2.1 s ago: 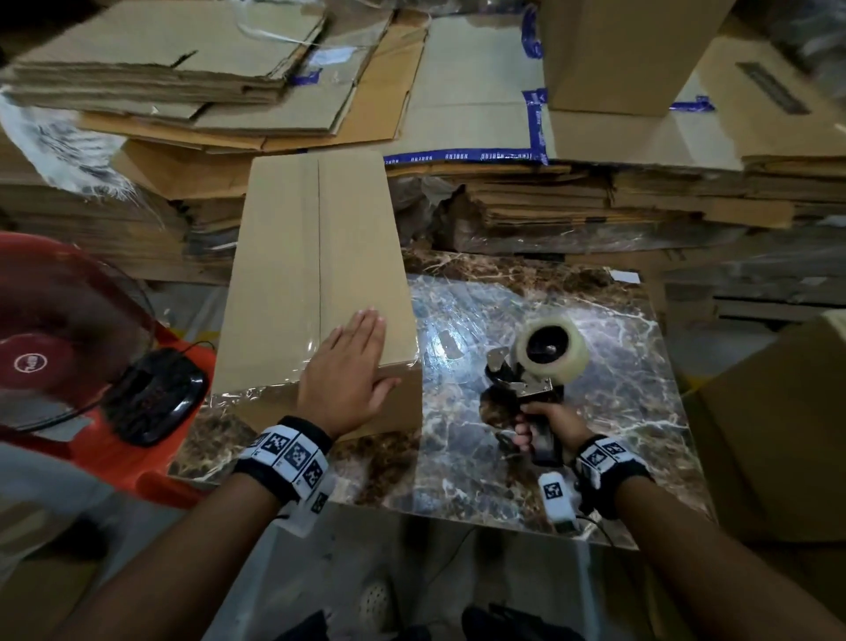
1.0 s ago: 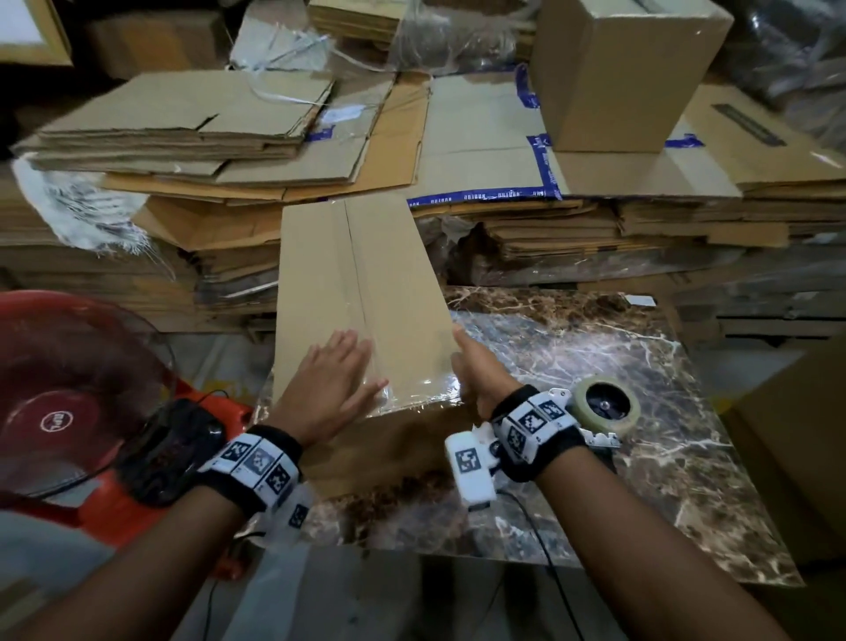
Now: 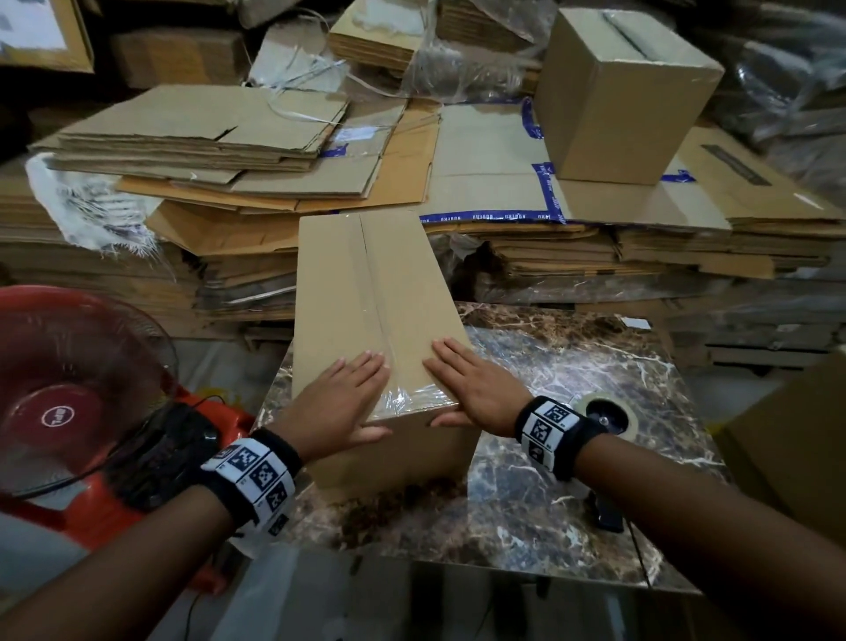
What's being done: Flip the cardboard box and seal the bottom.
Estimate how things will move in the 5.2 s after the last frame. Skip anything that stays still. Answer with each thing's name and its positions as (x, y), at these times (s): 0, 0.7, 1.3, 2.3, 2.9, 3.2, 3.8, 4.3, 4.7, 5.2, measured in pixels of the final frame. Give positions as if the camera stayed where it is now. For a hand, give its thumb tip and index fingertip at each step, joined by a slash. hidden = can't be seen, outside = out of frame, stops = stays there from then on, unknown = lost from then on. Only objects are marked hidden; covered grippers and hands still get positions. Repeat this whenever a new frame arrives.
left hand: (393, 433)/(387, 365) (401, 417)/(380, 360) (381, 385)/(367, 366) (332, 397)/(303, 385) (350, 373)/(323, 340) (336, 368)/(296, 335) (336, 390)/(311, 371) (373, 368)/(370, 340) (341, 370)/(350, 323) (254, 353)/(232, 335)
right hand: (429, 419)/(429, 360) (471, 368)/(476, 345) (420, 369)/(454, 329) (405, 382)/(426, 352) (392, 382)/(419, 344) (431, 372)/(459, 343) (452, 364)/(479, 374) (465, 367)/(472, 341) (458, 404)/(435, 368) (473, 364)/(488, 348)

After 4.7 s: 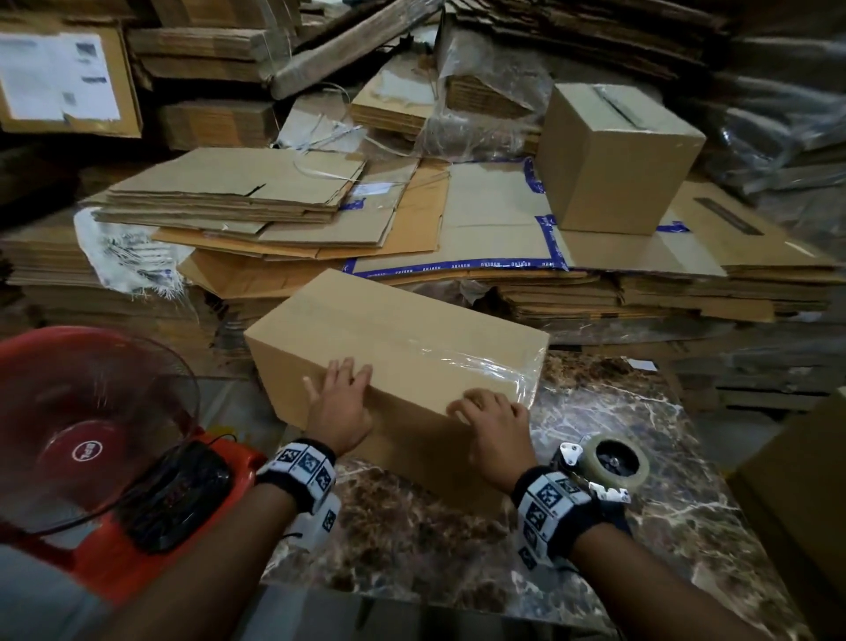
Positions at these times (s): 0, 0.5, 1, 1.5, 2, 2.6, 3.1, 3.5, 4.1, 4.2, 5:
long brown cardboard box: (397, 377) (410, 385) (445, 383) (447, 382) (477, 388) (493, 383) (496, 380) (475, 374) (459, 404) stops
handheld tape dispenser with clear tape roll: (604, 478) (604, 478) (604, 478) (604, 478) (604, 478) (615, 480) (615, 478) (617, 416) (533, 344) (510, 345) (451, 345)
left hand: (360, 408)/(369, 364) (280, 390)/(261, 374) (358, 438)/(359, 450) (327, 359)/(315, 353) (403, 429)/(389, 420) (555, 429)/(522, 407) (552, 435)/(520, 412) (520, 422)/(493, 402) (462, 362)/(479, 365) (450, 362)/(471, 363) (400, 389)/(416, 371)
right hand: (471, 442)/(449, 406) (485, 403)/(499, 388) (472, 411)/(478, 375) (434, 432)/(456, 409) (565, 443)/(543, 449) (617, 509)/(620, 516) (596, 498)/(581, 511) (603, 473)/(605, 470) (566, 408)/(566, 402) (548, 407)/(547, 403) (493, 410)/(494, 410)

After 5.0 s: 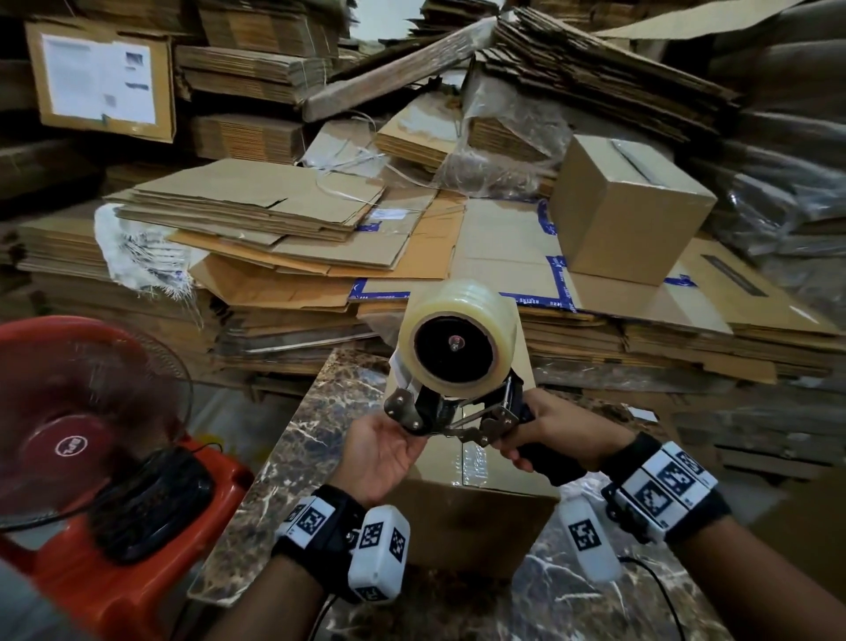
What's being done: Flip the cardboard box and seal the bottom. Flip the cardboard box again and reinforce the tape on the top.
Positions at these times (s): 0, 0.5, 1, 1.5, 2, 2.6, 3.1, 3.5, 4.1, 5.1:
long brown cardboard box: (465, 449) (465, 449) (465, 449) (465, 449) (465, 449) (460, 415) (474, 425) (484, 428) (488, 431) (485, 422)
handheld tape dispenser with clear tape roll: (460, 374) (462, 383) (482, 428) (489, 452) (493, 452) (489, 446) (488, 447) (534, 462) (572, 464) (661, 513)
left hand: (404, 413)/(421, 396) (401, 418)/(414, 411) (341, 432)/(347, 420) (324, 452)/(320, 435) (355, 474)/(350, 475) (358, 451)/(368, 445) (380, 456)/(396, 463) (382, 461)/(392, 465) (483, 516)/(475, 459) (492, 505)/(480, 465)
right hand: (498, 444)/(499, 444) (504, 452)/(509, 451) (528, 482)/(517, 454) (547, 494)/(535, 489) (548, 496)/(542, 493) (555, 499)/(542, 494) (545, 498)/(555, 503) (592, 507)/(595, 504) (620, 517)/(622, 512) (704, 548)/(721, 547)

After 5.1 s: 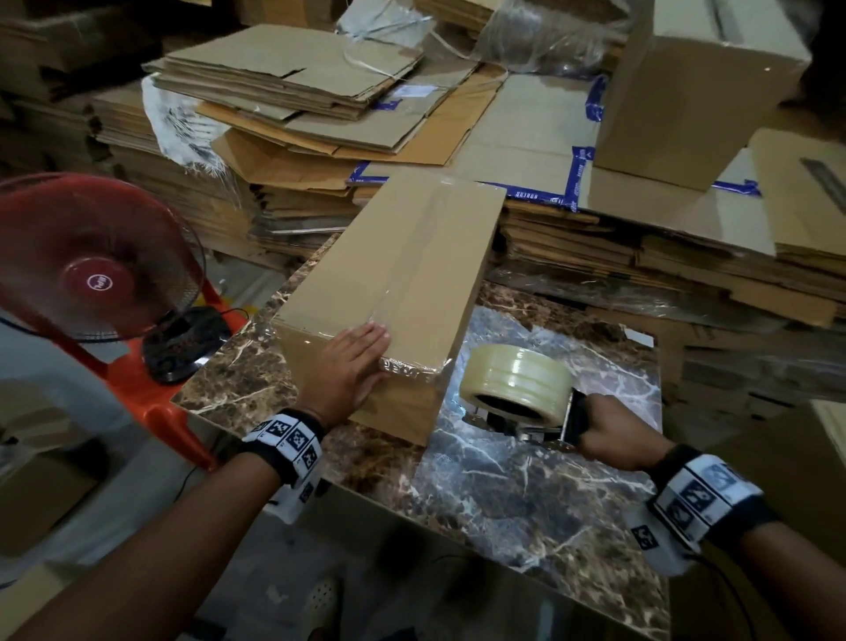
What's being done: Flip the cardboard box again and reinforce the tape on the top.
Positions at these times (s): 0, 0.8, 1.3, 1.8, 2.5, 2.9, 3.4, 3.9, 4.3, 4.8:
long brown cardboard box: (393, 297) (397, 299) (400, 295) (400, 282) (387, 280) (384, 284) (372, 281) stops
handheld tape dispenser with clear tape roll: (520, 399) (505, 380) (519, 402) (522, 422) (513, 403) stops
left hand: (385, 372)/(386, 337) (383, 371)/(385, 336) (380, 373)/(384, 335) (395, 387)/(390, 335) (397, 350)/(409, 310) (387, 381)/(411, 314) (344, 329)/(371, 300) (345, 348)/(368, 304) (342, 354)/(371, 303) (342, 336)/(372, 299)
right hand: (550, 436)/(562, 436) (538, 443)/(538, 441) (494, 440)/(498, 447) (486, 440)/(502, 460) (449, 308)/(432, 319) (448, 319)/(453, 327) (388, 330)/(403, 328) (388, 358)/(405, 327) (395, 376)/(400, 325) (395, 382)/(404, 329)

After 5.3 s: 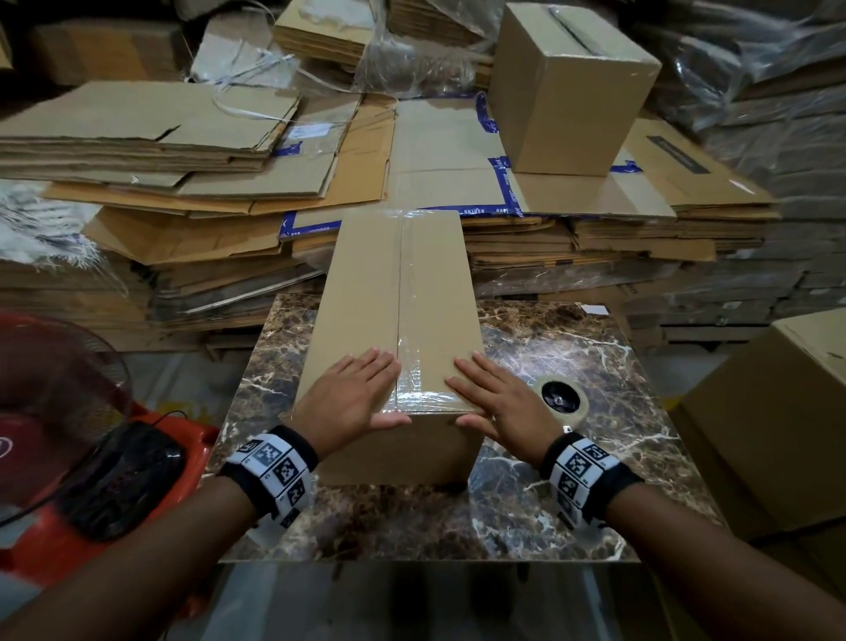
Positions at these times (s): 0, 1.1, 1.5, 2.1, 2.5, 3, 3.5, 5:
left hand: (412, 416)/(397, 360) (295, 376)/(236, 387) (351, 396)/(287, 420) (213, 388)/(166, 396) (270, 392)/(241, 412) (229, 374)/(205, 369) (359, 348)/(333, 320) (272, 340)/(282, 351)
right hand: (457, 415)/(449, 376) (421, 385)/(420, 369) (421, 387)/(421, 369) (423, 390)/(421, 376) (423, 389)/(421, 372) (419, 383)/(418, 369) (424, 375)/(419, 368) (522, 358)/(536, 367)

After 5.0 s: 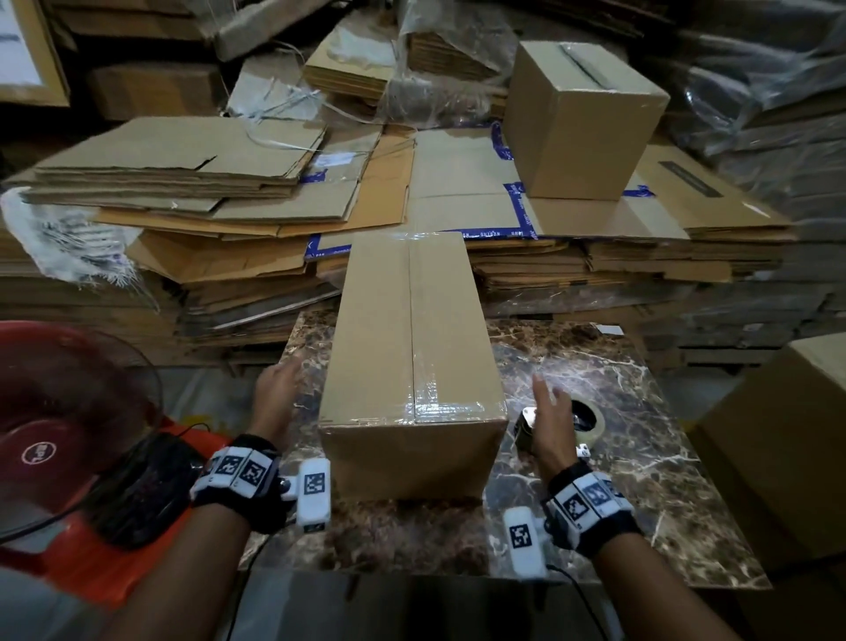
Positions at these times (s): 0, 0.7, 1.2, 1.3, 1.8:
long brown cardboard box: (411, 363) (434, 361) (548, 131) (569, 85) (528, 88)
left hand: (302, 353)/(310, 363) (368, 346)/(367, 340) (472, 86)/(411, 59) (490, 37)/(440, 16) (473, 51)/(467, 34)
right hand: (538, 374)/(552, 383) (508, 352)/(507, 355) (675, 128)/(643, 159) (696, 80)/(660, 118) (609, 33)/(625, 30)

